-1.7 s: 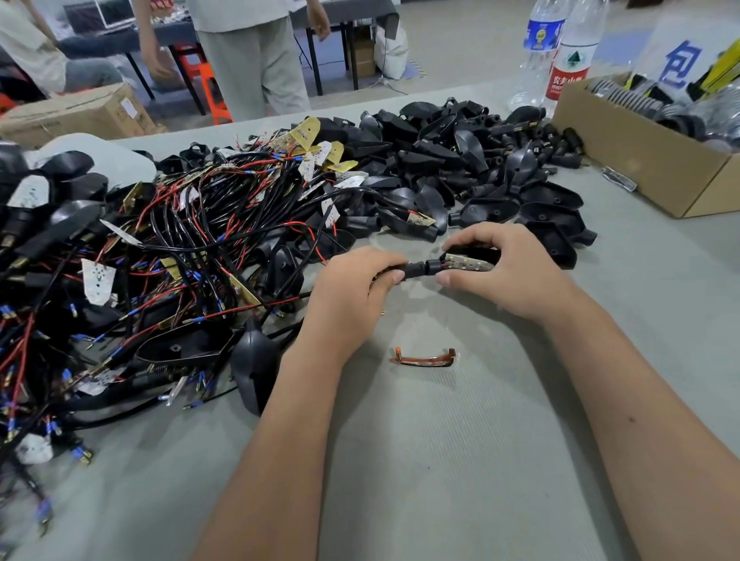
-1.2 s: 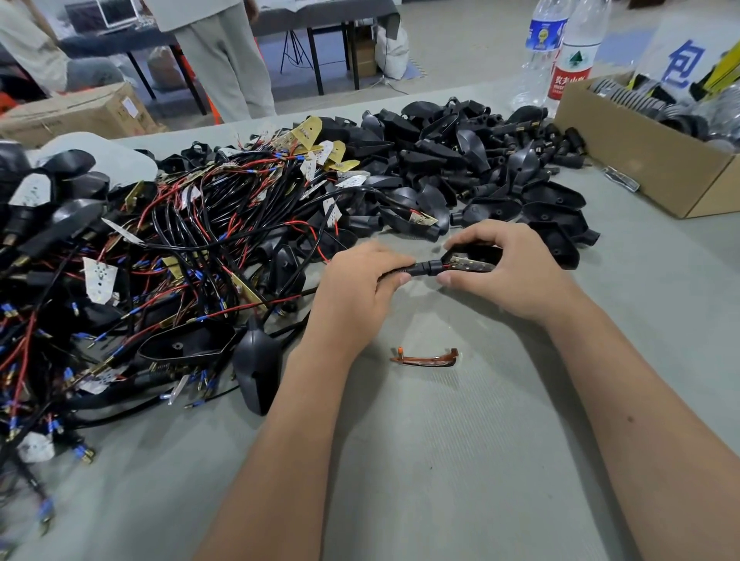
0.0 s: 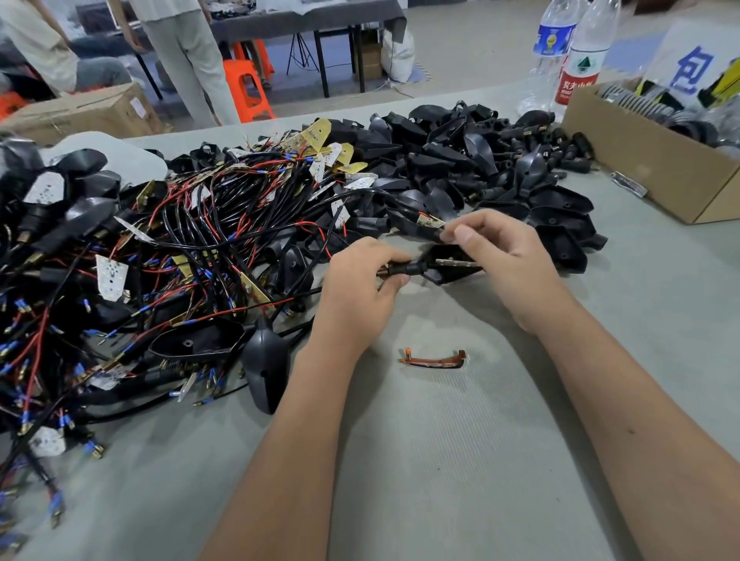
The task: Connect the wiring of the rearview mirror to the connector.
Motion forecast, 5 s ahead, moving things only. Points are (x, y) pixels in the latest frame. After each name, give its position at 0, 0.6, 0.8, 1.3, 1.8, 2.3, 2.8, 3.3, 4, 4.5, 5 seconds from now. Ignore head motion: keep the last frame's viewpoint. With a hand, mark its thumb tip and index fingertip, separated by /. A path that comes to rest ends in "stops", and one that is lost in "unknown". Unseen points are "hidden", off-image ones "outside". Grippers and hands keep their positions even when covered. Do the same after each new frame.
black mirror assembly with white board and cable: (445, 265) (430, 264) (431, 265) (439, 255) (449, 248) (455, 246) (499, 229) (499, 228) (494, 228) (466, 238) (439, 256)
left hand: (400, 276)/(405, 257) (401, 284)/(403, 266) (402, 282)/(402, 266) (411, 270)/(409, 253) (384, 274)/(387, 273) (388, 264)/(386, 266) (330, 276)/(350, 277) (340, 246)/(336, 264) (340, 247)/(341, 261) (348, 237)/(342, 240) (419, 267)/(410, 255)
right hand: (457, 232)/(448, 231) (447, 257)/(449, 254) (449, 245)/(452, 256) (455, 235)/(485, 232) (461, 232)/(461, 231) (466, 230)/(469, 232) (517, 207)/(510, 221) (517, 205)/(509, 220) (511, 207)/(505, 219) (478, 218)/(482, 224) (447, 236)/(455, 245)

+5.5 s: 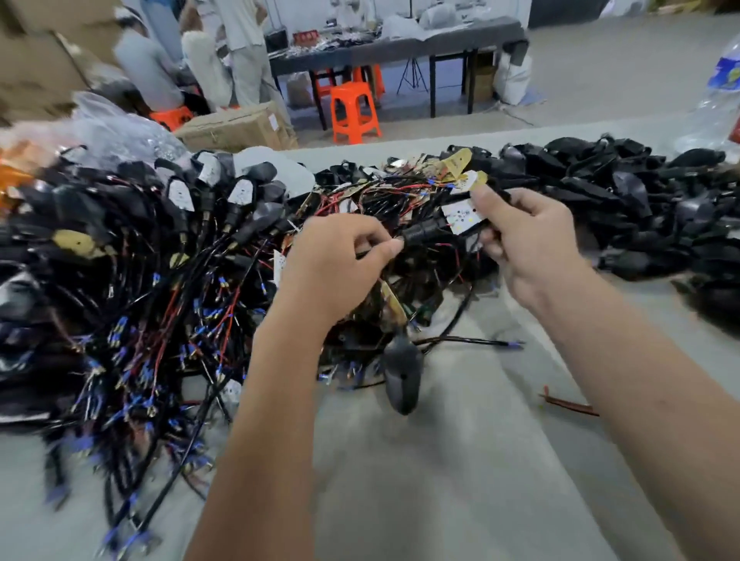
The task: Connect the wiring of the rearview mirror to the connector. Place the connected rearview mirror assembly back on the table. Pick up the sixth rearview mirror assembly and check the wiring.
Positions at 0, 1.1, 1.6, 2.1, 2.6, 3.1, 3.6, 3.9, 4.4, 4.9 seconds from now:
black mirror assembly with white board and cable: (459, 217) (229, 210) stops
black plastic mirror housing: hidden (435, 220) (531, 277) (368, 240) (342, 253) (364, 210) (394, 207) (405, 223) (462, 176) (524, 252)
left hand: (397, 240)/(390, 255) (411, 229)/(416, 216) (525, 242)/(512, 272) (367, 260)/(371, 237) (344, 272)/(338, 260) (358, 213)/(371, 226) (389, 214)/(386, 237) (399, 228)/(383, 238) (444, 186)/(448, 206) (513, 258)/(522, 267)
right hand: (470, 191)/(487, 208) (455, 211)/(451, 216) (546, 302)/(549, 290) (407, 322)/(423, 321) (427, 220)/(439, 240) (394, 241)/(397, 259) (412, 258)/(394, 261) (411, 266)/(402, 269) (429, 255)/(425, 262) (655, 227)/(631, 242)

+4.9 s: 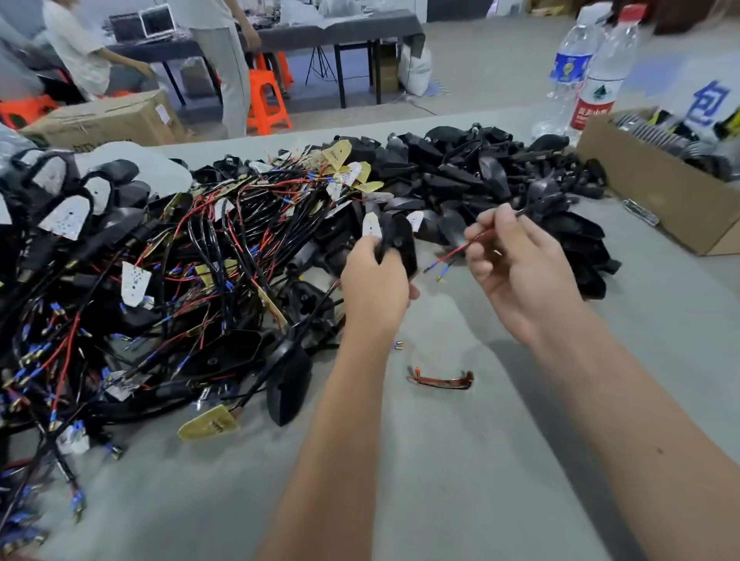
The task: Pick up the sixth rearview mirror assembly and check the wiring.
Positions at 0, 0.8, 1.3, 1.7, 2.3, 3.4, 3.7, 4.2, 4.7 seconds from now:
black plastic mirror housing: (398, 241) (437, 283) (447, 284) (453, 279) (451, 276) (452, 251) (471, 246) (507, 250) (528, 237)
white LED board with red and black cable: (509, 216) (507, 248) (515, 256) (517, 262) (516, 264) (497, 242) (525, 271) (523, 246) (513, 251)
left hand: (389, 247)/(398, 255) (414, 305)/(432, 267) (427, 302)/(438, 266) (431, 294)/(428, 282) (424, 286)/(425, 281) (416, 274)/(403, 271) (437, 291)/(430, 287) (408, 282)/(412, 277) (414, 300)/(422, 295)
right hand: (499, 209)/(479, 224) (460, 270)/(464, 269) (464, 265)/(468, 266) (471, 261)/(477, 265) (464, 261)/(474, 268) (435, 267)/(465, 252) (435, 275)/(465, 229) (453, 259)/(480, 255) (481, 240)/(487, 253)

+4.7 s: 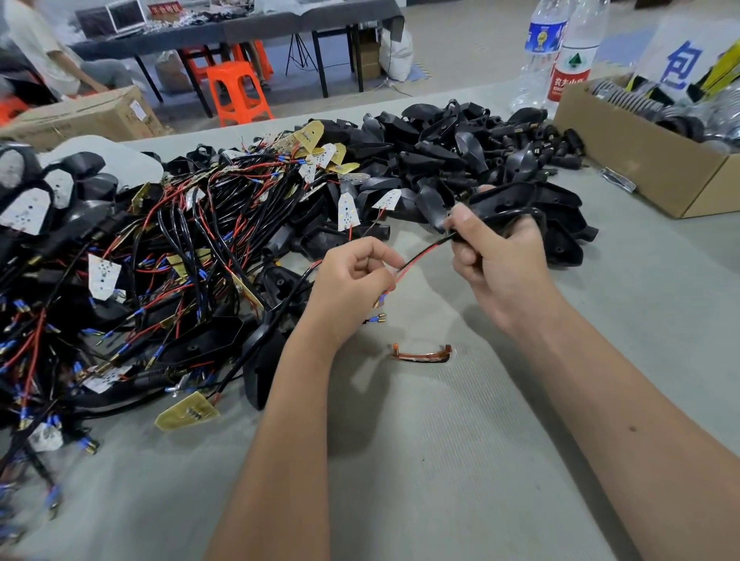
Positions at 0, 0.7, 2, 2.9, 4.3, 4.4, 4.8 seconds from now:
black plastic mirror housing: (499, 206) (496, 218) (409, 240) (418, 249) (419, 255) (422, 254) (399, 247)
white LED board with red and black cable: (486, 221) (528, 240) (459, 229) (450, 223) (425, 254) (425, 254) (400, 245)
left hand: (390, 277)/(398, 272) (357, 284)/(350, 297) (408, 264)/(398, 260) (405, 271)/(405, 269) (408, 262)/(401, 262) (414, 260)/(400, 265) (393, 249)/(392, 251)
right hand: (454, 212)/(460, 225) (464, 211)/(462, 218) (451, 228)/(449, 218) (456, 212)/(450, 217) (431, 239)/(436, 230) (430, 241)/(439, 222) (424, 229)/(430, 222)

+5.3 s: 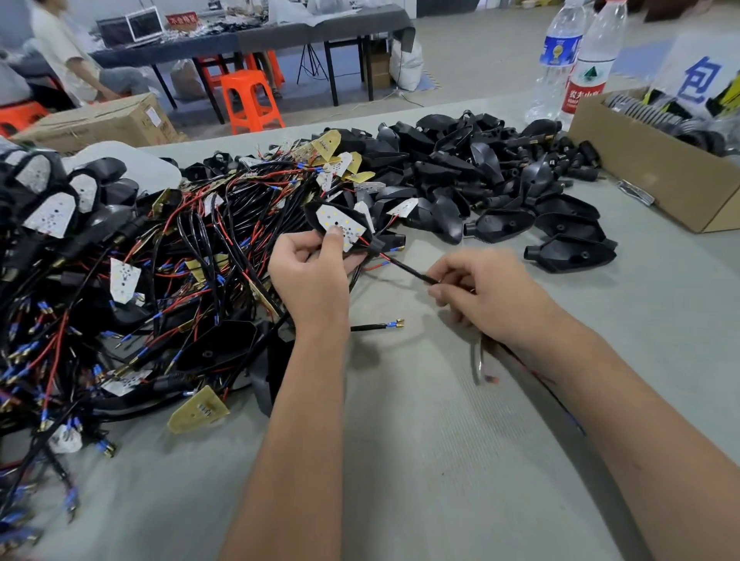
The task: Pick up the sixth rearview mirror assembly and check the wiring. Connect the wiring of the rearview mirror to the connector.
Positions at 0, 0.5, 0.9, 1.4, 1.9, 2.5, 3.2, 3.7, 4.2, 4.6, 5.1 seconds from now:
black plastic mirror housing: (339, 227) (329, 254) (331, 281) (333, 316) stops
white LED board with red and black cable: (340, 226) (327, 250) (432, 271) (448, 277) (446, 298) (450, 292) (454, 285) (460, 283) (489, 278) stops
small orange plastic clip: (483, 364) (517, 318) stops
left hand: (333, 233)/(326, 244) (314, 258)/(304, 262) (368, 245)/(375, 226) (422, 295)/(435, 282) (444, 310)/(442, 292) (447, 298)/(442, 294) (442, 286)/(440, 290) (436, 291)/(435, 289) (476, 270)/(464, 284) (472, 278)/(465, 291) (467, 278)/(458, 290)
right hand: (434, 290)/(431, 290) (468, 276)/(473, 278) (468, 260)/(455, 260) (459, 277)/(441, 271) (458, 291)/(447, 300) (459, 271)/(466, 303) (462, 265)/(472, 299) (493, 239)/(503, 281) (499, 223)/(504, 275) (515, 216)/(511, 267) (525, 218)/(525, 261)

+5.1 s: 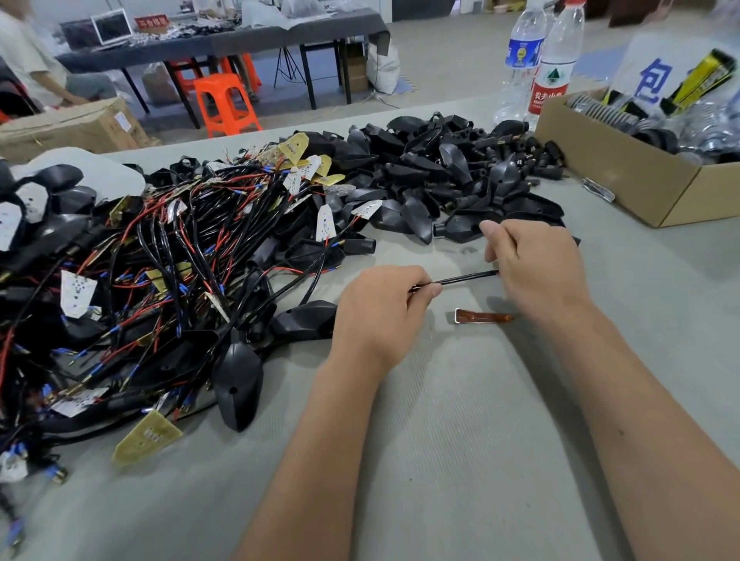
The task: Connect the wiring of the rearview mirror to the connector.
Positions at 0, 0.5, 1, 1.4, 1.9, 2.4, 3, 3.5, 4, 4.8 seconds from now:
black plastic mirror housing: (304, 322) (337, 307) (344, 294) (347, 305) (343, 280) (335, 280) (275, 263) (277, 263) (283, 265) (344, 268)
white LED board with red and black cable: (457, 279) (425, 277) (390, 300) (346, 311) (344, 282) (336, 281) (282, 260) (285, 263) (290, 264) (349, 267)
left hand: (434, 279)/(427, 291) (376, 325)/(371, 291) (366, 286)/(375, 290) (360, 257)/(368, 285) (337, 273)/(352, 260) (329, 270)/(345, 253) (274, 247)/(278, 241) (278, 250)/(284, 242) (285, 250)/(291, 242) (332, 263)/(347, 246)
right hand: (489, 217)/(492, 260) (493, 229)/(502, 257) (399, 304)/(404, 303) (395, 289)/(391, 289) (411, 279)/(404, 277) (409, 277)/(402, 274) (434, 265)/(421, 259) (433, 275)/(420, 275) (425, 269)/(414, 270) (402, 270)/(393, 271)

